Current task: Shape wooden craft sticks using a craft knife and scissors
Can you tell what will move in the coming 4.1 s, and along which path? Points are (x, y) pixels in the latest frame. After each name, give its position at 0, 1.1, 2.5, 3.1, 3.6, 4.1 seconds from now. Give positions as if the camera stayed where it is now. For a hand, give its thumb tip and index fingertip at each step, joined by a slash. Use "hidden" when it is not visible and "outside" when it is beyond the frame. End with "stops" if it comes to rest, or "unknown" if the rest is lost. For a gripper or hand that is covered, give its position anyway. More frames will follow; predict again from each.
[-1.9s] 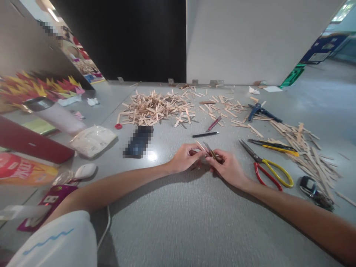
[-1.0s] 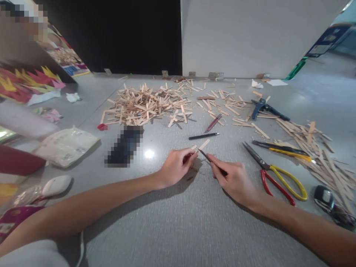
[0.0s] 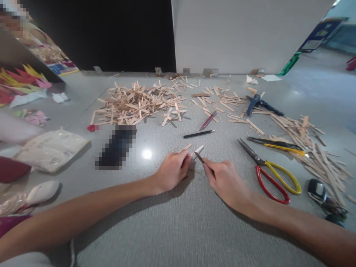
wooden craft stick: (194, 154) (195, 149) (195, 148) (195, 147) (189, 136) (203, 149)
slim craft knife: (205, 163) (207, 160) (205, 159) (203, 159) (212, 179) (224, 190)
left hand: (191, 156)/(185, 166) (193, 152)/(187, 164) (203, 156)/(211, 164) (204, 154)/(204, 170) (187, 142)/(187, 149) (194, 139)/(186, 155)
right hand: (204, 165)/(200, 173) (202, 161)/(208, 177) (201, 167)/(197, 169) (201, 168)/(200, 172) (213, 175)/(210, 184) (266, 176)/(268, 178)

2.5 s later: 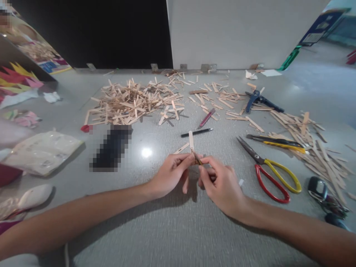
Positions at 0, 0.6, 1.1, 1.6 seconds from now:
wooden craft stick: (192, 148) (192, 147) (185, 135) (198, 150)
slim craft knife: (200, 162) (198, 164) (209, 183) (221, 195)
left hand: (200, 155)/(209, 164) (201, 154)/(202, 170) (184, 142)/(184, 149) (189, 140)/(180, 157)
right hand: (199, 168)/(195, 169) (198, 168)/(198, 172) (212, 175)/(209, 184) (266, 174)/(268, 176)

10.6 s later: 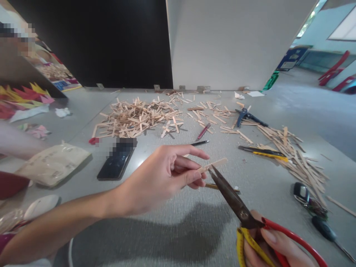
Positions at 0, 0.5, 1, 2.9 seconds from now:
wooden craft stick: (207, 168) (206, 168) (200, 164) (201, 166)
scissors with red and yellow handles: hidden hidden (242, 212) (236, 219)
left hand: (207, 172)/(212, 163) (205, 175)/(212, 165) (193, 165)/(202, 157) (204, 177)/(210, 162)

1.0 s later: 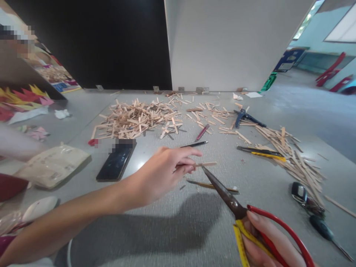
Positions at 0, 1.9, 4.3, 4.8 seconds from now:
scissors with red and yellow handles: (240, 212) (234, 218) (236, 220) hidden
left hand: (192, 165)/(201, 157) (203, 177)/(208, 163) (203, 170)/(200, 165) (193, 163)/(202, 163)
right hand: (241, 202)/(268, 266) (229, 242)/(234, 253) (247, 241)/(236, 254) unknown

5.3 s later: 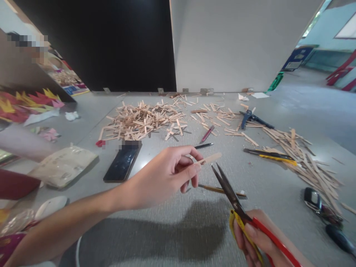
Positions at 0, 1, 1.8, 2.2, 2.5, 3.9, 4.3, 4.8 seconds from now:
wooden craft stick: (202, 162) (193, 152) (182, 134) (209, 157) (215, 166) (206, 173) (207, 173) (208, 171)
slim craft knife: (220, 191) (218, 192) (230, 180) (248, 187) (251, 204) (229, 196) stops
left hand: (203, 166)/(203, 170) (200, 157)/(192, 161) (190, 140)/(183, 141) (207, 169)/(209, 165) (208, 172)/(208, 180) (201, 174)/(200, 182) stops

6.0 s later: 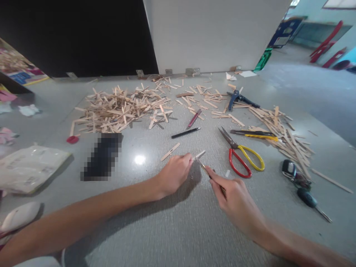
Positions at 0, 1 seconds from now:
wooden craft stick: (195, 158) (194, 150)
left hand: (191, 160)/(189, 170) (196, 156)/(196, 166)

